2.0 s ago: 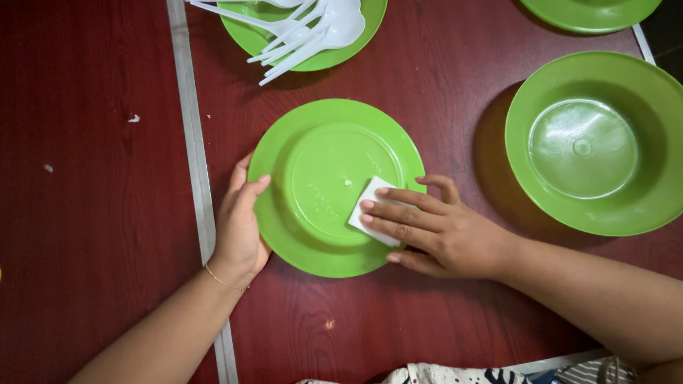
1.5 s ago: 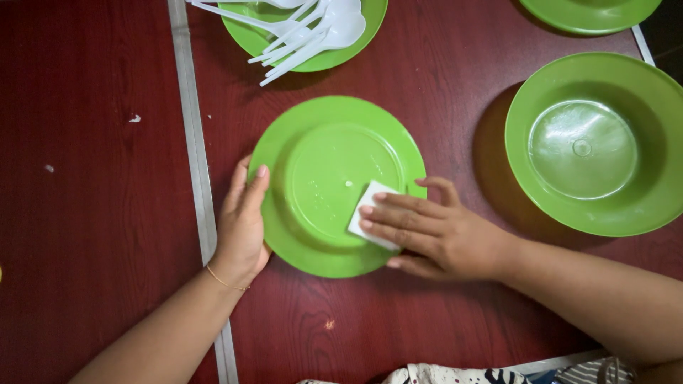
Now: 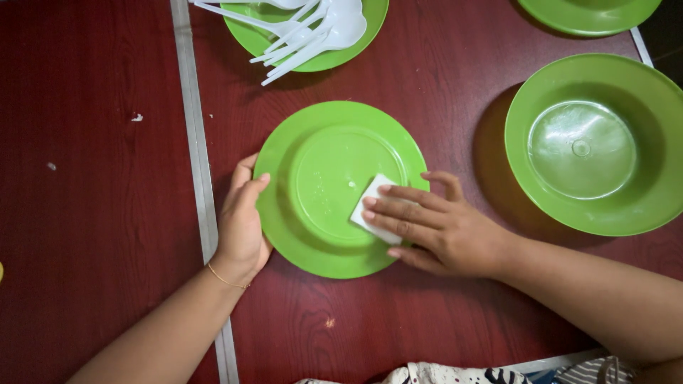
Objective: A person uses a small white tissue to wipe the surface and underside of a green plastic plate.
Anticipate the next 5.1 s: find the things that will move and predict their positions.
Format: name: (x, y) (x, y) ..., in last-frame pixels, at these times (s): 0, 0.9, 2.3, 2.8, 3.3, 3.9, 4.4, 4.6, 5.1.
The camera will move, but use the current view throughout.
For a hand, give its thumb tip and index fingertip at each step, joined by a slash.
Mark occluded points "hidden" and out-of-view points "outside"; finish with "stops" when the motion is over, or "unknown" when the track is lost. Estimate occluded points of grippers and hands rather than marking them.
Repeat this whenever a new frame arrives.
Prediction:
green plastic plate: (341, 190) (346, 174) (340, 163) (346, 165) (322, 148) (320, 167) (327, 172) stops
folded white tissue: (379, 208) (392, 183) (409, 208) (402, 211) (400, 190) (401, 186) (386, 213) (401, 200) (401, 199)
left hand: (263, 177)/(274, 154) (281, 185)/(285, 149) (242, 165)/(272, 149) (291, 193)/(312, 185) (224, 176)/(274, 163) (223, 173)/(256, 162) (227, 171)/(266, 160) (226, 171)/(262, 161) (225, 172)/(259, 162)
right hand: (391, 249)/(367, 211) (394, 230)/(380, 183) (413, 216)/(396, 209) (410, 225)/(391, 211) (398, 225)/(387, 197) (397, 227)/(388, 194) (395, 258)/(379, 229) (403, 241)/(389, 214) (401, 239)/(386, 214)

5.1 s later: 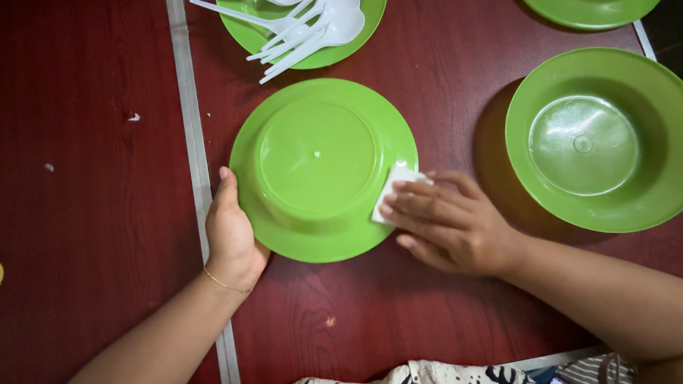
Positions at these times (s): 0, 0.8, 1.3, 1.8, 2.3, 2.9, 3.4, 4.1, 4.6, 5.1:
green plastic plate: (323, 170) (322, 175) (323, 172) (323, 176) (327, 181) (330, 185) (333, 188) (336, 193) (352, 218) (355, 226)
folded white tissue: (401, 196) (414, 170) (397, 202) (402, 188) (417, 160) (421, 157) (414, 165) (419, 155) stops
right hand: (401, 236)/(386, 211) (409, 214)/(397, 183) (401, 244)/(385, 215) (399, 243)/(386, 205) (410, 222)/(401, 175) (418, 210)/(406, 170) (420, 213)/(406, 175) (429, 192)/(410, 162) stops

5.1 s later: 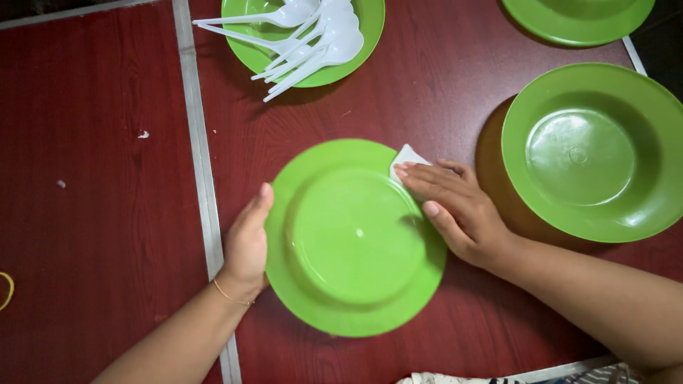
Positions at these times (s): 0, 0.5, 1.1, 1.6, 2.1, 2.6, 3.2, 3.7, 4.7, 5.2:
green plastic plate: (355, 237) (347, 220) (352, 231) (348, 220) (340, 210) (358, 242) (359, 228) (366, 224) (381, 200) (385, 198)
folded white tissue: (411, 169) (408, 170) (405, 173) (407, 170) (405, 174) (400, 175) (405, 168) (367, 146) (341, 173) (342, 173)
left hand: (264, 187)/(305, 182) (252, 184)/(292, 176) (263, 186)/(301, 179) (253, 184)/(292, 176) (248, 184)/(284, 172) (273, 191)/(309, 186) (270, 191)/(303, 181) (282, 207)/(312, 194) (321, 227)/(324, 198) (322, 229)/(325, 198)
right hand: (428, 202)/(404, 175) (433, 197)/(405, 172) (425, 204)/(402, 175) (426, 198)/(404, 171) (423, 200)/(403, 172) (417, 211)/(396, 176) (419, 198)/(400, 167) (350, 192)/(354, 150) (334, 247)/(325, 193) (334, 246)/(329, 190)

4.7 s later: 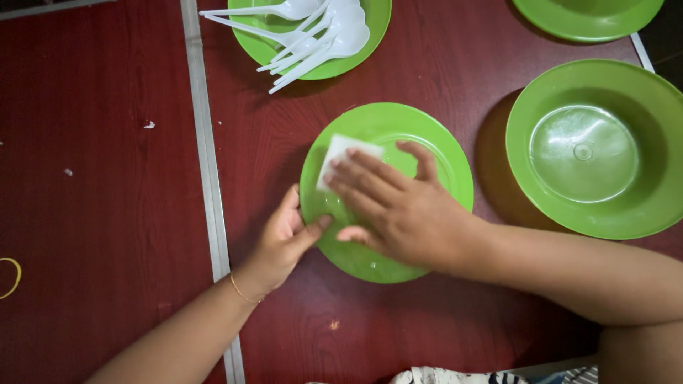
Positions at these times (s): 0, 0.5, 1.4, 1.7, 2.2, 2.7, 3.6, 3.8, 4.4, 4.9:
green plastic plate: (386, 193) (390, 191) (391, 196) (393, 203) (391, 205) (392, 206) (399, 208) stops
folded white tissue: (348, 164) (348, 164) (339, 196) (360, 155) (352, 164) (332, 212) (338, 197) (350, 173) (354, 165) (337, 198)
left hand: (325, 219)/(329, 191) (327, 220)/(330, 190) (330, 229)/(331, 187) (334, 237)/(335, 192) (333, 245)/(331, 190) (335, 248)/(333, 186) (339, 252)/(338, 190) stops
right hand: (339, 238)/(331, 184) (339, 238)/(335, 181) (338, 261)/(331, 210) (347, 227)/(344, 171) (344, 236)/(338, 181) (341, 279)/(324, 231) (341, 261)/(329, 214) (343, 242)/(336, 187) (345, 235)/(339, 179) (343, 262)/(330, 214)

